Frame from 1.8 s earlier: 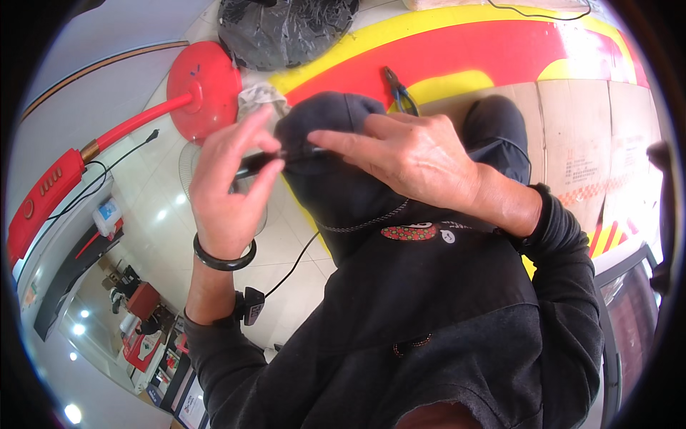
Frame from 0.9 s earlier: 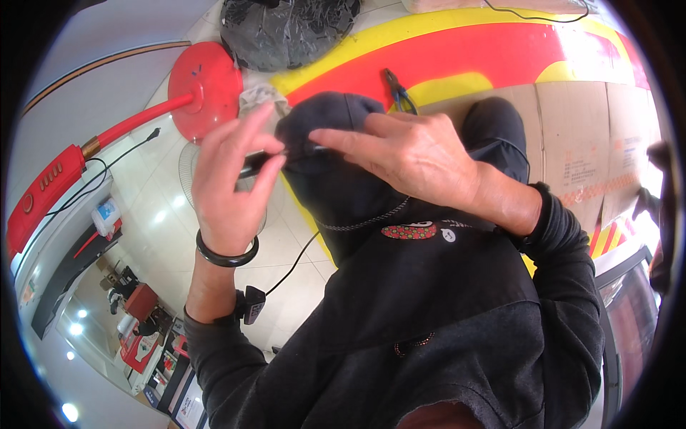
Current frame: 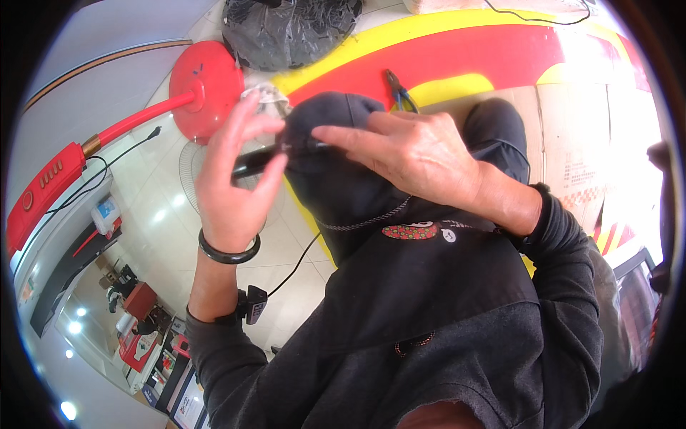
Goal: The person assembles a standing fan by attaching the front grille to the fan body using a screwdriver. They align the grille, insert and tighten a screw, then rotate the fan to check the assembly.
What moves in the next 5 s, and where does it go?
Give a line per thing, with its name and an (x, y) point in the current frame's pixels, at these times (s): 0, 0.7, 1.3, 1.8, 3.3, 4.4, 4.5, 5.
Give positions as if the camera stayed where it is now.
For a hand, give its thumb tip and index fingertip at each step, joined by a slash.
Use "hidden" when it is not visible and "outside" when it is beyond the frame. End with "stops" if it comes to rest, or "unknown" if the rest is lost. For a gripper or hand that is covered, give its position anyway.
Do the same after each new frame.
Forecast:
left hand: (273, 155)/(259, 99) (279, 158)/(263, 97) (273, 153)/(262, 102) (271, 155)/(264, 106) (285, 160)/(276, 109) (282, 148)/(280, 133) (284, 150)/(283, 133) (286, 158)/(286, 136)

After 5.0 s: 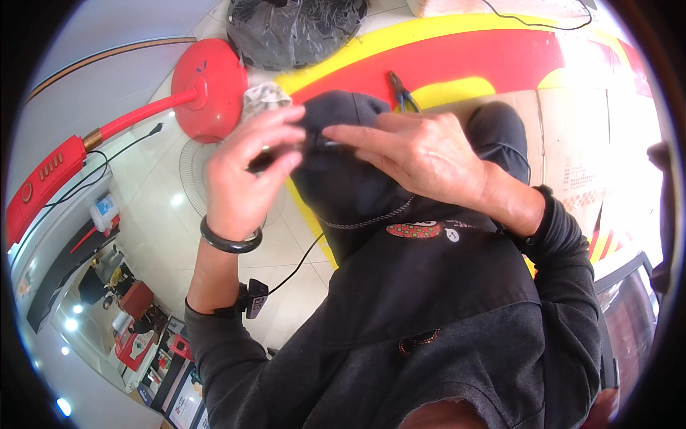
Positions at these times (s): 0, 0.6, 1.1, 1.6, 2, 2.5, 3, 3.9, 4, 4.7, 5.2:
black plastic fan grille rim ring: (312, 143) (309, 136) (309, 137) (310, 144) (307, 140) (304, 141) (305, 141) (304, 146) (298, 146) stops
left hand: (292, 154)/(292, 132) (287, 144)/(288, 129) (292, 150)/(292, 133) (296, 157)/(291, 140) (295, 160)/(288, 138) (284, 149)/(285, 129) (280, 151)/(286, 131) (288, 158)/(288, 132) (285, 160)/(284, 137) (282, 162)/(280, 143) (280, 162)/(281, 144)
right hand: (367, 153)/(340, 131) (369, 149)/(342, 127) (369, 149)/(338, 126) (369, 152)/(335, 128) (367, 149)/(334, 125) (365, 150)/(332, 127) (365, 152)/(330, 128) (359, 152)/(327, 131) (362, 153)/(325, 130) stops

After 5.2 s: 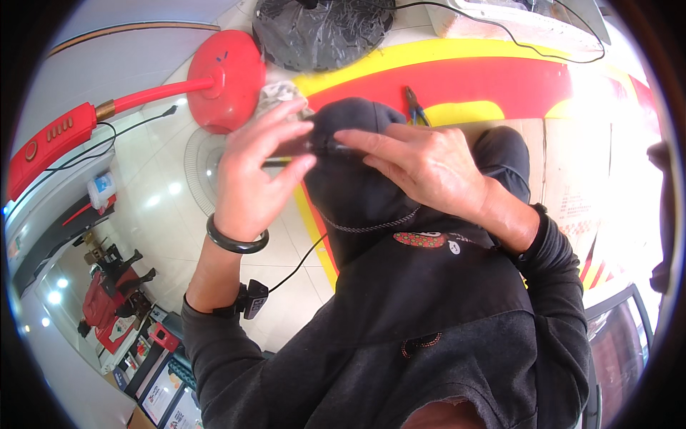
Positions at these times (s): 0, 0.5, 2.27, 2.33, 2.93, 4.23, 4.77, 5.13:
black plastic fan grille rim ring: (322, 145) (328, 142) (319, 155) (321, 153) (320, 145) (331, 103) (333, 95) (339, 90)
left hand: (302, 158)/(307, 140) (307, 152)/(310, 140) (296, 163)/(293, 147) (296, 164)/(296, 148) (301, 156)/(299, 136) (289, 109)/(290, 82) (311, 98)/(308, 88) (319, 95)/(316, 83)
right hand: (377, 160)/(346, 133) (385, 158)/(354, 136) (371, 165)/(339, 142) (371, 165)/(339, 141) (371, 160)/(340, 134) (408, 130)/(373, 84) (391, 116)/(363, 77) (389, 115)/(363, 78)

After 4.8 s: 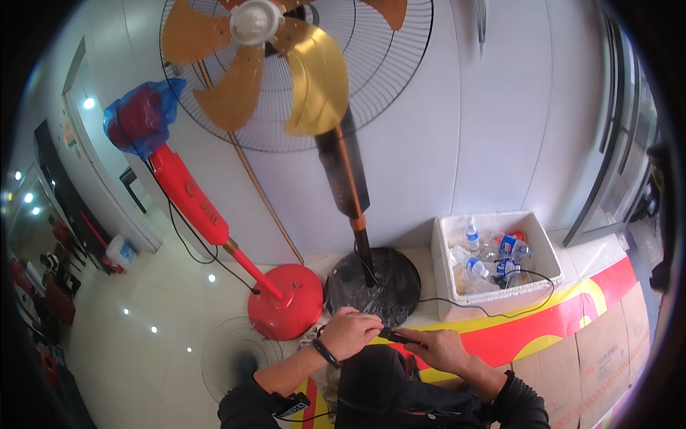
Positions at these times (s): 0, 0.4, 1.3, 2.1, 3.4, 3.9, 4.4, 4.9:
black plastic fan grille rim ring: (387, 334) (390, 333) (384, 326) (394, 293) outside outside outside outside
screwdriver with yellow and black handle: hidden hidden (421, 336) (435, 298) outside outside outside (459, 49)
left hand: (379, 332)/(378, 328) (381, 332)/(381, 327) (370, 326)/(372, 319) (380, 292)/(382, 286) outside outside outside (183, 4)/outside
right hand: (408, 348)/(401, 330) (407, 348)/(401, 330) (413, 341)/(404, 324) (426, 304)/(412, 288) outside outside outside (443, 53)/(452, 54)

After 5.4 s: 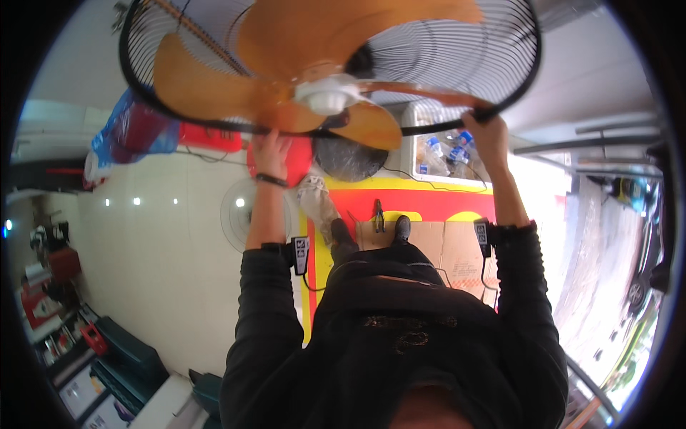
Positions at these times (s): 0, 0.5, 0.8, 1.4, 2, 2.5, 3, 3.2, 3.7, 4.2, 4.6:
black plastic fan grille rim ring: (535, 54) hidden hidden hidden hidden hidden hidden hidden hidden outside outside
left hand: (274, 131)/(265, 125) (275, 126)/(274, 118) (278, 125)/(275, 117) (311, 131)/(308, 122) (309, 133)/(305, 124) (309, 129)/(310, 125) (253, 123)/(246, 116) (250, 119)/(245, 115) (250, 120)/(244, 118) (248, 120)/(242, 118) (192, 117)/(172, 110)

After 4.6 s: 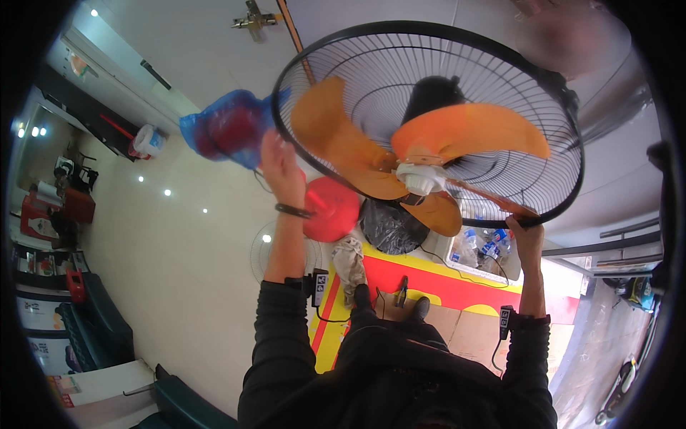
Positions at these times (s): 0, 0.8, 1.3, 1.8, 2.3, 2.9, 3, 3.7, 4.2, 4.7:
black plastic fan grille rim ring: (562, 91) (541, 130) (536, 107) (499, 73) (552, 91) (535, 86) stops
screwdriver with yellow and black handle: hidden (518, 215) (521, 213) (524, 228) (609, 189) (564, 133) (562, 130) (565, 133) (572, 137) (569, 143)
left hand: (289, 146)/(271, 131) (263, 100)/(261, 93) (264, 99)/(262, 93) (270, 108)/(269, 100) (428, 82)/(448, 36) (504, 73)/(510, 58) (502, 71)/(507, 58) (514, 83)/(523, 70) (516, 76)/(524, 62) (509, 70)/(520, 63)
right hand: (510, 222)/(514, 213) (509, 218)/(515, 212) (511, 218)/(520, 210) (510, 226)/(523, 219) (601, 200)/(604, 179) (576, 141)/(565, 131) (573, 141)/(562, 131) (569, 142)/(574, 142) (572, 145)/(578, 143) (565, 153)/(578, 144)

